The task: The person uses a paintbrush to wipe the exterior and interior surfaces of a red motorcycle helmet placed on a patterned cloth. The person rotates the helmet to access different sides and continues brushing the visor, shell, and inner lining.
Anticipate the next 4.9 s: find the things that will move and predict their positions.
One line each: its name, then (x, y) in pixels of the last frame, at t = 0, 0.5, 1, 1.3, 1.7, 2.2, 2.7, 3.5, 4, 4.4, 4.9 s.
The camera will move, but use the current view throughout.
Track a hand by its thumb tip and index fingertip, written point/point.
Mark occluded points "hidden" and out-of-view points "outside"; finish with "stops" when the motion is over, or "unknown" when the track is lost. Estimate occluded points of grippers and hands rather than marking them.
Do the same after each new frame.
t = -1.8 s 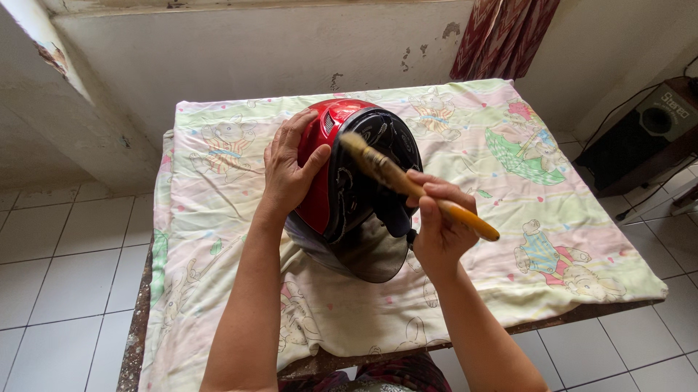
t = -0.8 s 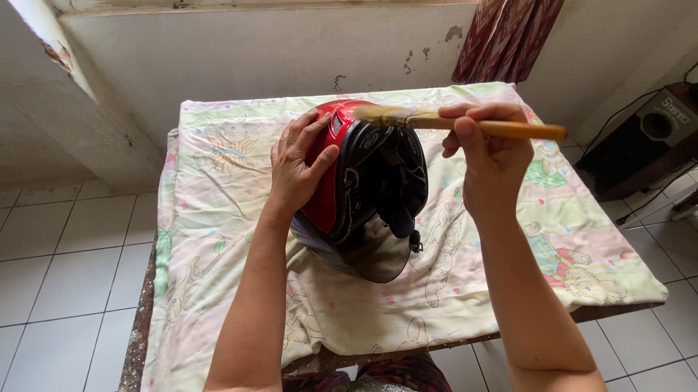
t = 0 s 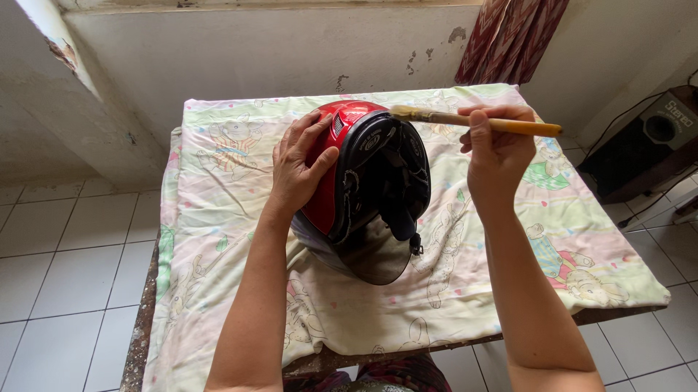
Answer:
paintbrush with orange handle: (473, 122) (475, 128) (484, 140) (473, 140) (492, 159) (499, 179) (493, 193) (481, 217) (478, 231) (480, 235) (474, 238)
right hand: (477, 110)/(486, 112) (476, 117)/(487, 120) (490, 130)/(496, 134) (480, 137)/(488, 139) (497, 154)/(505, 155) (503, 170)/(508, 171) (494, 184)/(495, 184) (483, 207)/(483, 209) (477, 221)/(478, 222) (478, 225)/(481, 226) (475, 228)/(476, 228)

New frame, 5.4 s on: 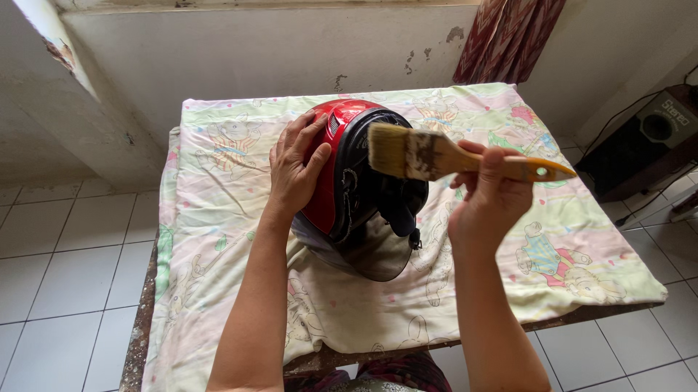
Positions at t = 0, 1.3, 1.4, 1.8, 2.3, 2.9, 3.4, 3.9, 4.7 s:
paintbrush with orange handle: (467, 161) (428, 221) (426, 238) (427, 241) (419, 251) (408, 263) (421, 256) (427, 212) (444, 160)
right hand: (495, 151)/(488, 152) (438, 207)/(451, 206) (435, 227)/(448, 225) (434, 230)/(450, 228) (422, 239)/(434, 238) (412, 254)/(424, 251) (426, 248)/(439, 245) (435, 205)/(450, 203) (465, 146)/(471, 148)

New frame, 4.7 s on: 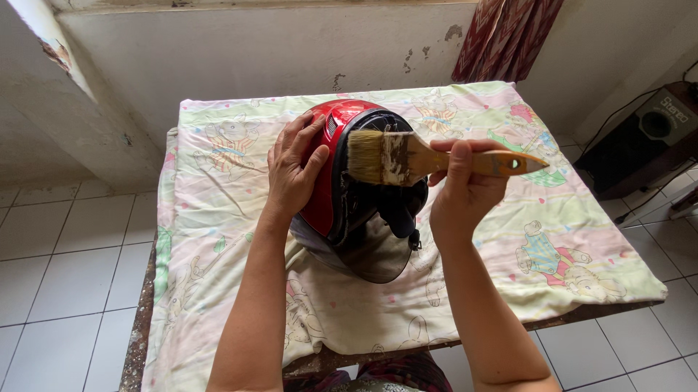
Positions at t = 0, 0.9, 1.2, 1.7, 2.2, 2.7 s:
paintbrush with orange handle: (443, 160) (488, 160) (488, 159) (483, 195) (481, 202) (483, 209)
right hand: (463, 147)/(469, 149) (512, 143)/(511, 149) (508, 147)/(510, 152) (491, 185)/(501, 186) (484, 195)/(492, 196) (484, 203)/(492, 203)

